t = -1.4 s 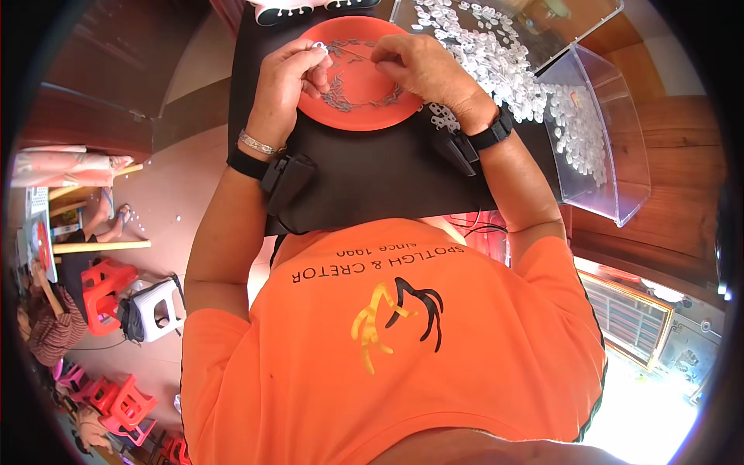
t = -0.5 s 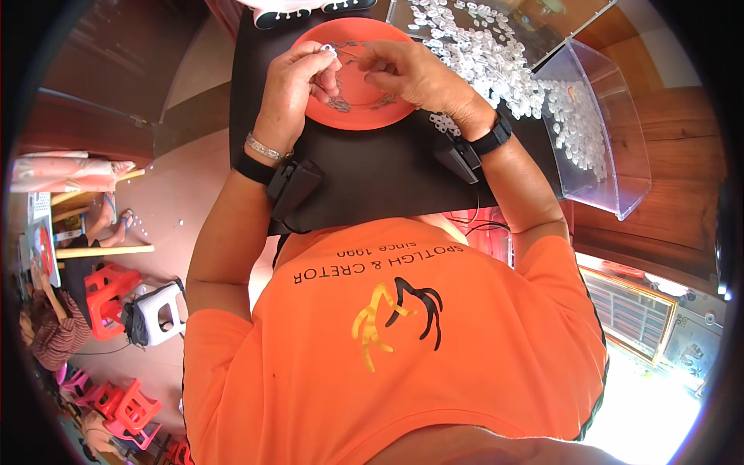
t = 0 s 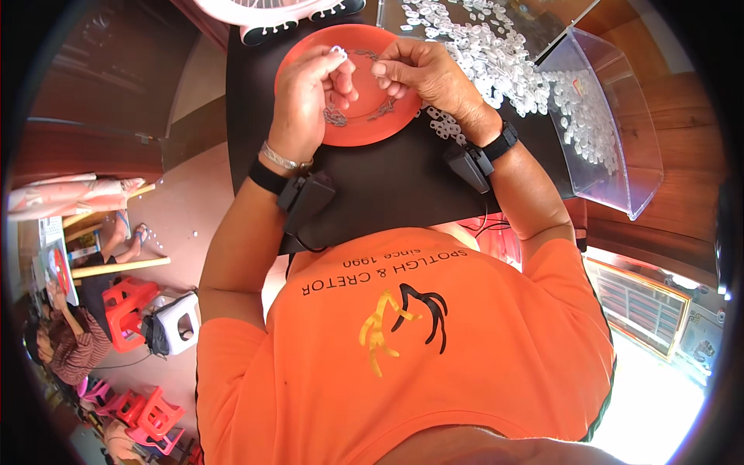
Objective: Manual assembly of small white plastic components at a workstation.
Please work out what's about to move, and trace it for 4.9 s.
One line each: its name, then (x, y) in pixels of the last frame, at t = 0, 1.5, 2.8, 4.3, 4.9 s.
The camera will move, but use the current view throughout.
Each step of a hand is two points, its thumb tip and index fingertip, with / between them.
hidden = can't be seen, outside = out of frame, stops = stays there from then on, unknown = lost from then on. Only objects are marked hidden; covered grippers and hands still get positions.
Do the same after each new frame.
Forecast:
white plastic piece with holes: (338, 51) (379, 89) (365, 73) (366, 82) (358, 72)
small metal wire spring: (377, 77) hidden (373, 67) hidden (364, 67)
left hand: (332, 53)/(346, 68) (375, 87)/(376, 96) (360, 73)/(363, 93) (366, 83)/(363, 104) (353, 73)/(358, 88)
right hand: (376, 63)/(378, 73) (375, 65)/(385, 86) (382, 68)/(378, 69) (380, 78)/(383, 83) (445, 53)/(445, 50)

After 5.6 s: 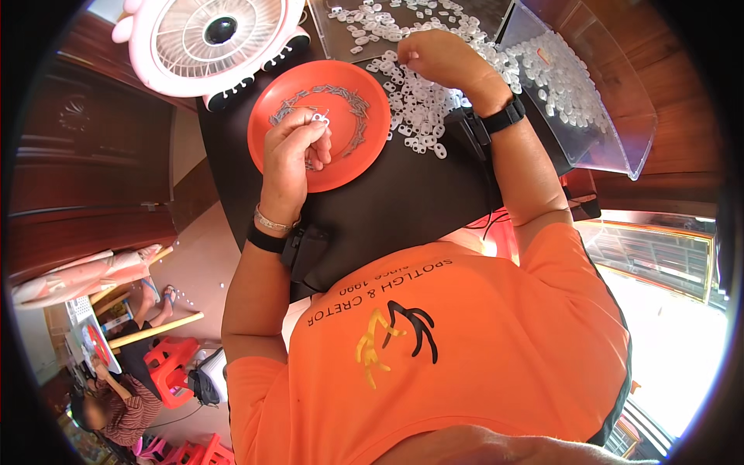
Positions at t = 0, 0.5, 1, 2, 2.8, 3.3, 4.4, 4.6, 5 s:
white oval plastic shell: hidden hidden (374, 65) (336, 105) (336, 109) (325, 109) (327, 119) (329, 119) (333, 119)
left hand: (317, 121)/(326, 132) (319, 119)/(330, 129) (317, 116)/(328, 128) (321, 121)/(329, 135) (325, 122)/(331, 139) (319, 119)/(333, 130) (316, 117)/(338, 119) stops
right hand: (409, 60)/(404, 57) (393, 65)/(394, 58) (385, 66)/(384, 60) (344, 102)/(330, 96) (340, 106)/(332, 103) (334, 119)/(323, 105) (330, 137)/(316, 111) stops

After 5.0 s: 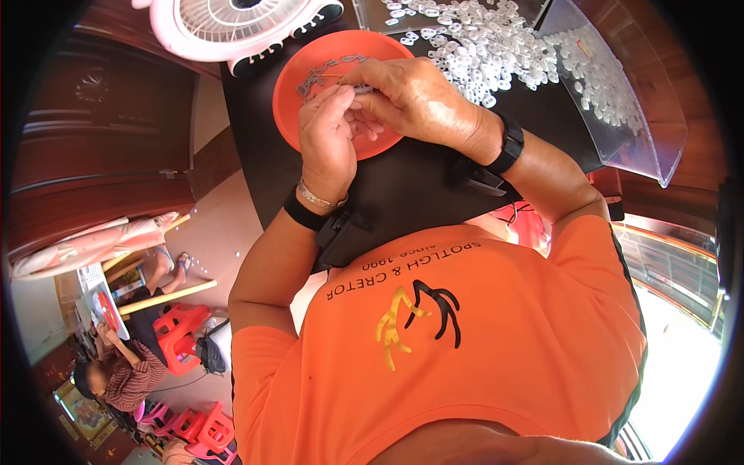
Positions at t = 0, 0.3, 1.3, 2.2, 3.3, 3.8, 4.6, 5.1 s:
white plastic piece with holes: hidden hidden hidden (398, 50) (284, 74) (304, 67) (336, 75) (352, 82)
small metal wire spring: hidden hidden hidden hidden hidden (362, 91) (360, 61) hidden
left hand: (342, 90)/(371, 90) (330, 91)/(359, 94) (397, 121)/(404, 121) (354, 83)/(369, 90) (269, 89)/(290, 99) (301, 67)/(315, 80) (333, 75)/(342, 92) (349, 84)/(358, 96)
right hand: (358, 103)/(344, 78) (350, 106)/(341, 88) (409, 42)/(400, 34) (396, 49)/(394, 44) (348, 124)/(340, 116) (358, 83)/(359, 80) (362, 49)/(365, 60) (349, 63)/(357, 79)

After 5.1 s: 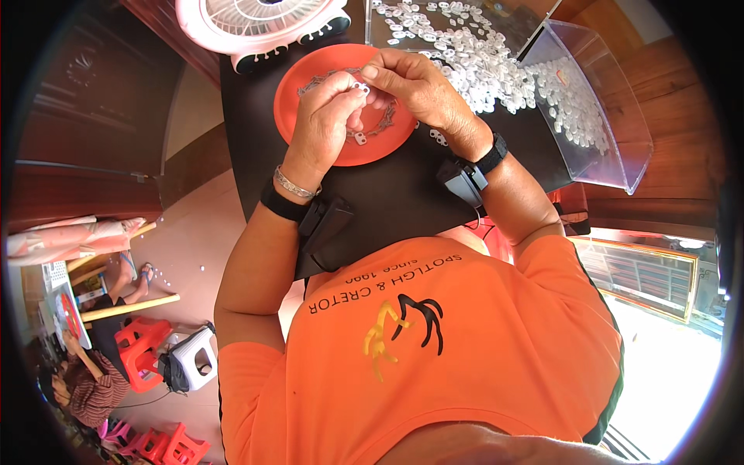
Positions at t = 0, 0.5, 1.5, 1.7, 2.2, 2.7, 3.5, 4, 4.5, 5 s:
white plastic piece with holes: (362, 88) (366, 92) (348, 83) (346, 83) (361, 90) (359, 89) (359, 90) (354, 87) (359, 93) (358, 93)
small metal wire spring: hidden hidden (352, 75) (349, 75) (365, 82) hidden hidden hidden (363, 87) (363, 87)
white oval plastic shell: hidden hidden hidden hidden (400, 62) (363, 80) (368, 89) (364, 81) stops
left hand: (359, 90)/(365, 102) (364, 94)/(367, 107) (347, 83)/(347, 102) (343, 83)/(345, 102) (354, 88)/(360, 105) (350, 90)/(360, 104) (350, 91)/(359, 107) (346, 86)/(356, 99) (357, 94)/(361, 108) (356, 94)/(360, 107)
right hand: (363, 70)/(364, 88) (365, 75)/(368, 91) (457, 64)/(462, 60) (447, 75)/(452, 69) (397, 55)/(392, 53) (371, 81)/(364, 74) (372, 85)/(366, 87) (375, 83)/(357, 72) (377, 75)/(360, 68) (377, 77)/(361, 70)

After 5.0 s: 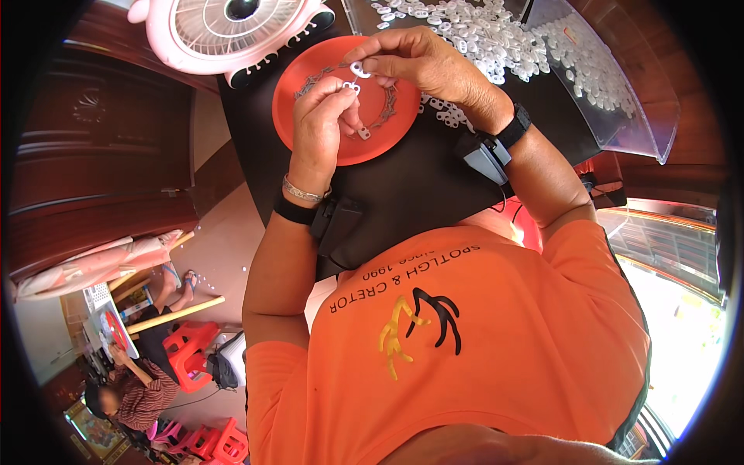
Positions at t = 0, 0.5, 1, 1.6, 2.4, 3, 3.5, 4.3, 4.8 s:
white oval plastic shell: (359, 70) (361, 71) (360, 74) (357, 84) (350, 87) (355, 88) (352, 91) hidden hidden
left hand: (348, 89)/(356, 102) (346, 88)/(356, 105) (349, 92)/(358, 107) (354, 91)/(361, 105) (341, 84)/(360, 86) (337, 85)/(360, 89) (333, 85)/(355, 94) (304, 74)/(327, 79) (305, 70)/(327, 75)
right hand: (368, 67)/(350, 63) (368, 69)/(351, 66) (367, 72)/(351, 68) (364, 81)/(349, 77) (359, 101)/(336, 73) (357, 100)/(344, 80) (352, 101)/(346, 86) (412, 61)/(409, 50) (369, 120)/(371, 114)

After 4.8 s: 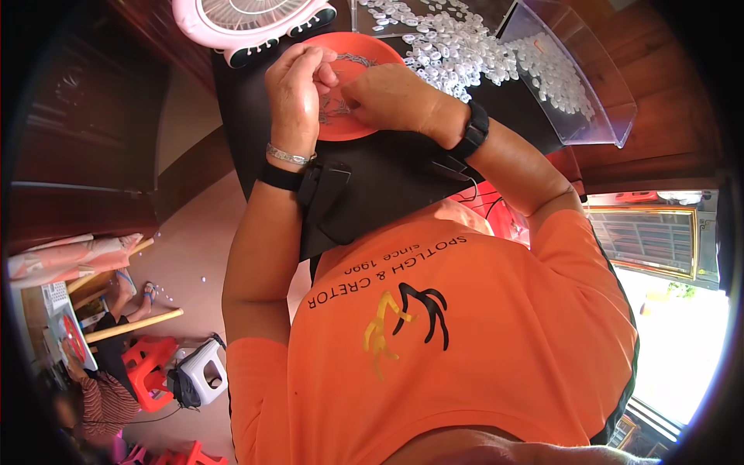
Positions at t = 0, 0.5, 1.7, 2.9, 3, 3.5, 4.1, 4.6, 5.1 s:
white plastic piece with holes: hidden hidden (309, 55) (335, 61) (335, 59) (344, 66) (336, 60) (340, 64) (344, 66)
left hand: (315, 48)/(333, 56) (334, 56)/(349, 67) (300, 52)/(311, 67) (329, 61)/(342, 75) (332, 60)/(344, 72) (336, 64)/(349, 75) (327, 61)/(341, 74) (338, 64)/(348, 78) (344, 67)/(353, 84)
right hand: (357, 108)/(359, 104) (355, 42)/(349, 39) (341, 111)/(333, 103) (344, 44)/(349, 63) (345, 43)/(350, 61) (338, 56)/(347, 76) (350, 56)/(349, 61) (354, 57)/(353, 62) (352, 63)/(355, 66)

